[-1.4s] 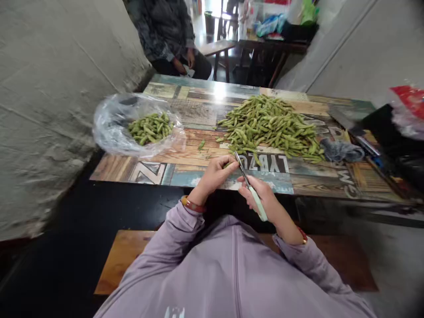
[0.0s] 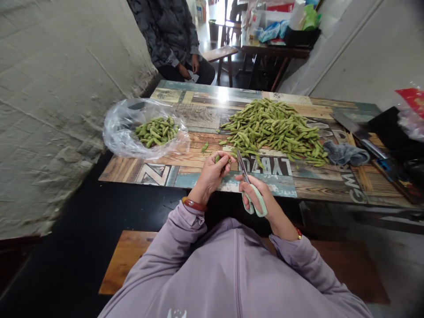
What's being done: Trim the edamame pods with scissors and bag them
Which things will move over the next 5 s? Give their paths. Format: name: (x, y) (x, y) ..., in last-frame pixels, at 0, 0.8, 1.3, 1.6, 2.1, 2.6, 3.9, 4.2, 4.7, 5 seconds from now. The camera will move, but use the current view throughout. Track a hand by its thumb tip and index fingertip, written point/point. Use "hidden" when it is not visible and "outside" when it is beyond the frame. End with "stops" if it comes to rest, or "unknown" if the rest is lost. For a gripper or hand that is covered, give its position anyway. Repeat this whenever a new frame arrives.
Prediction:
scissors with mint green handles: (249, 185) (244, 186) (243, 184) (248, 183) (247, 186) (246, 187) (265, 174) (266, 174) (260, 175) (252, 178)
green edamame pod: hidden hidden hidden hidden hidden hidden (238, 156) (236, 155) (229, 155) (227, 160)
left hand: (233, 158)/(229, 158) (229, 153)/(228, 156) (237, 157)/(234, 163) (238, 161)/(236, 164) (237, 162)/(232, 165) (237, 163)/(232, 166) (237, 157)/(239, 159) (232, 156)/(235, 158) (237, 157)/(235, 155) (238, 159)/(234, 162)
right hand: (242, 183)/(236, 180) (235, 184)/(232, 180) (235, 183)/(233, 181) (238, 183)/(236, 179) (237, 188)/(235, 182) (236, 189)/(233, 183) (266, 166)/(253, 167) (265, 166)/(252, 167) (258, 169)/(248, 171) (249, 177)/(240, 174)

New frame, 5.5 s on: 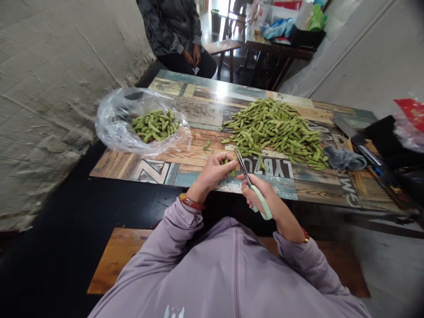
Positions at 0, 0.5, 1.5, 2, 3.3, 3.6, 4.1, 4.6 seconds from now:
scissors with mint green handles: (251, 185) (251, 187) (251, 186) hidden (252, 180) (251, 181) (257, 179) (257, 179)
green edamame pod: (230, 161) (229, 162) (230, 163) (230, 160) (221, 160) (166, 117) hidden hidden
left hand: (242, 162)/(233, 164) (241, 164)/(233, 166) (242, 165)/(233, 168) (231, 155)/(224, 158) (225, 152)/(221, 154) (179, 118)/(177, 119) (204, 136)/(205, 137) (237, 158)/(228, 133)

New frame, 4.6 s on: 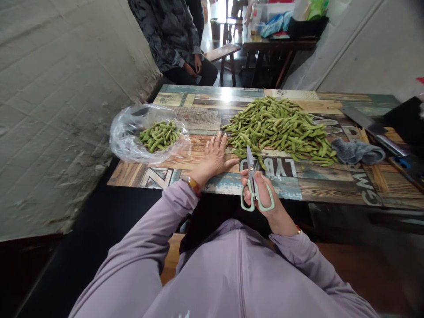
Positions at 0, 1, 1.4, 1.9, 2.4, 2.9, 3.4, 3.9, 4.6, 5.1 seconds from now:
scissors with mint green handles: (253, 180) (271, 175) (269, 175) (263, 178) (255, 188) (257, 197) (257, 197) (256, 196) (252, 197) (250, 188)
green edamame pod: hidden hidden (238, 147) (231, 159) (233, 164) (239, 172) (240, 175) (240, 174) (237, 165) (236, 165)
left hand: (236, 161)/(226, 136) (243, 142)/(249, 136) (244, 147)/(243, 148) (235, 158)/(237, 156) (237, 168)/(234, 166) (243, 177)/(239, 181) (245, 180)/(242, 183) (245, 179)/(240, 182) (231, 166)/(226, 165) (238, 169)/(236, 169)
right hand: (256, 170)/(243, 175) (277, 167)/(260, 168) (274, 169)/(259, 168) (263, 173)/(251, 170) (249, 192)/(242, 182) (247, 202)/(243, 190) (247, 205)/(242, 191) (246, 199)/(242, 192) (245, 196)/(240, 190) (239, 190)/(237, 183)

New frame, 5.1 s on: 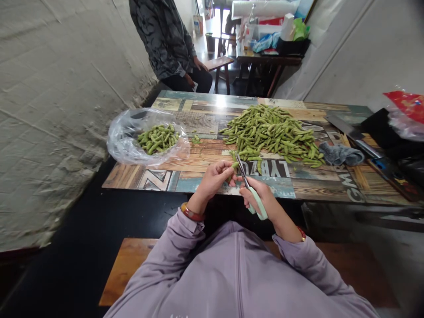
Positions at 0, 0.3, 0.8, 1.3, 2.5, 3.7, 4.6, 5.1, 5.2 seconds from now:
scissors with mint green handles: (248, 187) (248, 188) (246, 188) (258, 182) (256, 182) (247, 190) stops
green edamame pod: (235, 165) (233, 167) (232, 167) (226, 164) hidden hidden hidden hidden hidden
left hand: (237, 169)/(234, 170) (237, 169)/(234, 173) (237, 170)/(232, 173) (229, 166)/(227, 166) (241, 164)/(238, 164) (237, 171)/(230, 172) (238, 172)/(230, 173) (229, 162)/(223, 165) (227, 162)/(221, 165)
right hand: (238, 188)/(235, 183) (239, 190)/(236, 189) (238, 190)/(235, 190) (254, 177)/(245, 175) (249, 181)/(243, 177) (236, 196)/(234, 188) (236, 192)/(235, 190) (241, 190)/(235, 186) (238, 191)/(234, 187)

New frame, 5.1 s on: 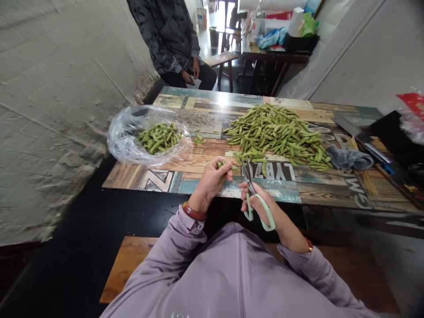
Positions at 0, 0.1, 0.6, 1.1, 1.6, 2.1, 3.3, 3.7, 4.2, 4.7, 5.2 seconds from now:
scissors with mint green handles: (253, 194) (250, 195) (245, 194) (244, 195) (245, 193) (248, 195) (274, 180) (271, 182) (263, 195) (256, 194) (257, 193)
green edamame pod: hidden hidden hidden hidden hidden hidden (241, 157) (235, 159) (238, 168) (235, 171) (233, 168)
left hand: (234, 165)/(227, 167) (232, 165)/(225, 168) (233, 166)/(226, 170) (233, 167)/(227, 170) (235, 166)/(228, 169) (239, 169)/(229, 172) (241, 161)/(240, 160) (243, 160)/(238, 158) (246, 170)/(239, 172) (245, 173)/(238, 175) (243, 171)/(237, 171)
right hand: (246, 195)/(240, 190) (243, 196)/(238, 190) (237, 196)/(233, 189) (236, 195)/(234, 190) (235, 191)/(234, 193) (242, 192)/(239, 195) (272, 174)/(261, 175) (269, 178)/(258, 177) (255, 197)/(249, 190) (246, 199)/(243, 193) (249, 192)/(244, 191)

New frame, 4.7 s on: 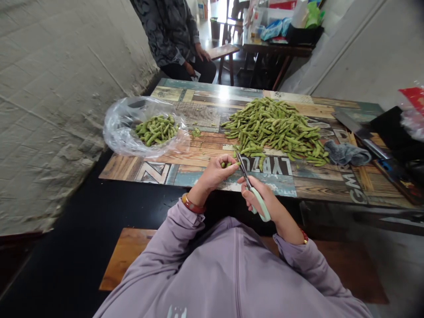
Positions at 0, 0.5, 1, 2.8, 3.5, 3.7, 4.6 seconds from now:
scissors with mint green handles: (251, 186) (252, 185) (249, 187) (258, 178) (259, 177) (259, 178) (251, 181)
green edamame pod: hidden hidden hidden hidden (236, 147) (236, 148) (228, 155)
left hand: (240, 166)/(234, 167) (239, 163)/(233, 163) (234, 159)/(226, 157) unknown
right hand: (240, 191)/(238, 186) (244, 183)/(239, 183) (242, 186)/(238, 183) (260, 170)/(248, 173) (261, 168)/(248, 172) (259, 169)/(248, 172) (246, 179)/(240, 178)

